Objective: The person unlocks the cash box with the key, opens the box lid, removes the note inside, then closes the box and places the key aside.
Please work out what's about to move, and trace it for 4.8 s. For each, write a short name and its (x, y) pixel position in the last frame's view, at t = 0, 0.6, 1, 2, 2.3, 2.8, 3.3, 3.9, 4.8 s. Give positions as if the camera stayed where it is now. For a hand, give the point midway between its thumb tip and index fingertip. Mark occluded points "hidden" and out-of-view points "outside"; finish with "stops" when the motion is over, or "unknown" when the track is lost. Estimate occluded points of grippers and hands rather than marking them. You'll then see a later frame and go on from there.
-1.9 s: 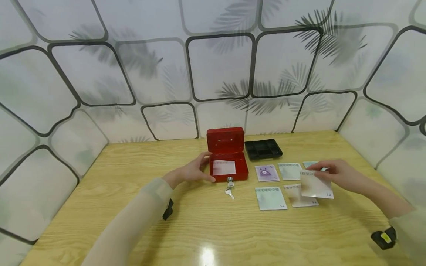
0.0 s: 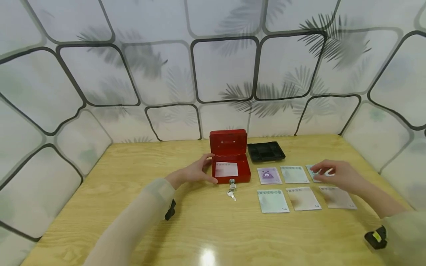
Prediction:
right hand: (311, 173) (243, 162) (227, 163) (224, 167) (224, 166) (224, 167) (223, 165) (223, 163) (225, 156)

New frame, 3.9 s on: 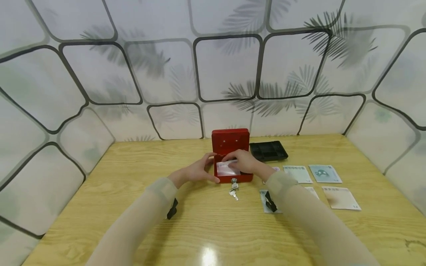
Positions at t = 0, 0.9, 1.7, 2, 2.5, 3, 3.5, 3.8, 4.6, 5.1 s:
pink paper banknote: (228, 168) (229, 165) (249, 160) (270, 173) (302, 197) (308, 220) (307, 232) stops
right hand: (225, 163) (227, 156) (247, 151) (266, 162) (298, 183) (302, 204) (297, 218) (297, 221) (292, 205) (278, 172)

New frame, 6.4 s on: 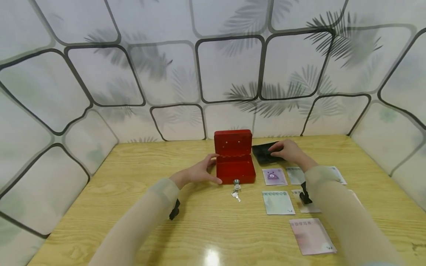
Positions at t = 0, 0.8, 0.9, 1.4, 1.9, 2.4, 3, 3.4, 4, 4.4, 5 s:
black plastic coin tray: (268, 153) (269, 152) (270, 152) (271, 148) (275, 150) (272, 155) (252, 159) (241, 162) (235, 165) stops
right hand: (269, 153) (270, 152) (270, 151) (271, 149) (275, 151) (272, 157) (251, 161) (241, 163) (233, 166) stops

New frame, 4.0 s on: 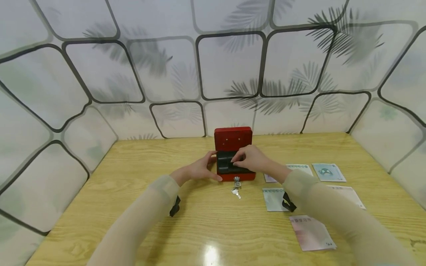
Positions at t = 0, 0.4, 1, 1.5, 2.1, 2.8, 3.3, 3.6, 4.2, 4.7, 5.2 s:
left hand: (221, 164) (221, 164) (220, 164) (220, 164) (220, 164) (210, 139) (215, 132) (218, 132) (218, 133) (218, 139) (219, 148)
right hand: (233, 164) (233, 165) (233, 166) (232, 166) (234, 164) (256, 136) (252, 128) (250, 130) (250, 132) (251, 137) (251, 146)

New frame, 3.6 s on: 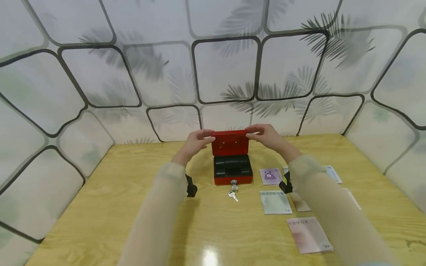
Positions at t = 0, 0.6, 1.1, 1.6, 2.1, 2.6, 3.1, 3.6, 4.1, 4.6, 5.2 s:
left hand: (215, 135) (214, 136) (215, 142) (216, 151) (216, 163) (218, 173) (219, 174) (220, 175) (221, 163) (219, 159) (220, 160)
right hand: (246, 133) (246, 135) (247, 139) (248, 149) (247, 162) (248, 171) (246, 173) (246, 174) (245, 163) (246, 158) (246, 158)

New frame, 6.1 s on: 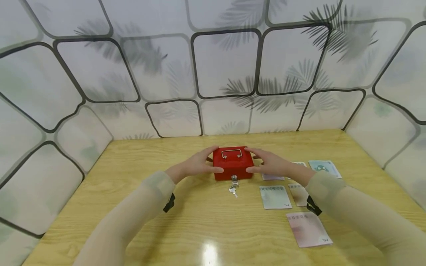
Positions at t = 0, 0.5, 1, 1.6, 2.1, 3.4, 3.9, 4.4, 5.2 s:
right hand: (245, 157) (244, 160) (245, 165) (243, 160) (243, 161) (235, 187) stops

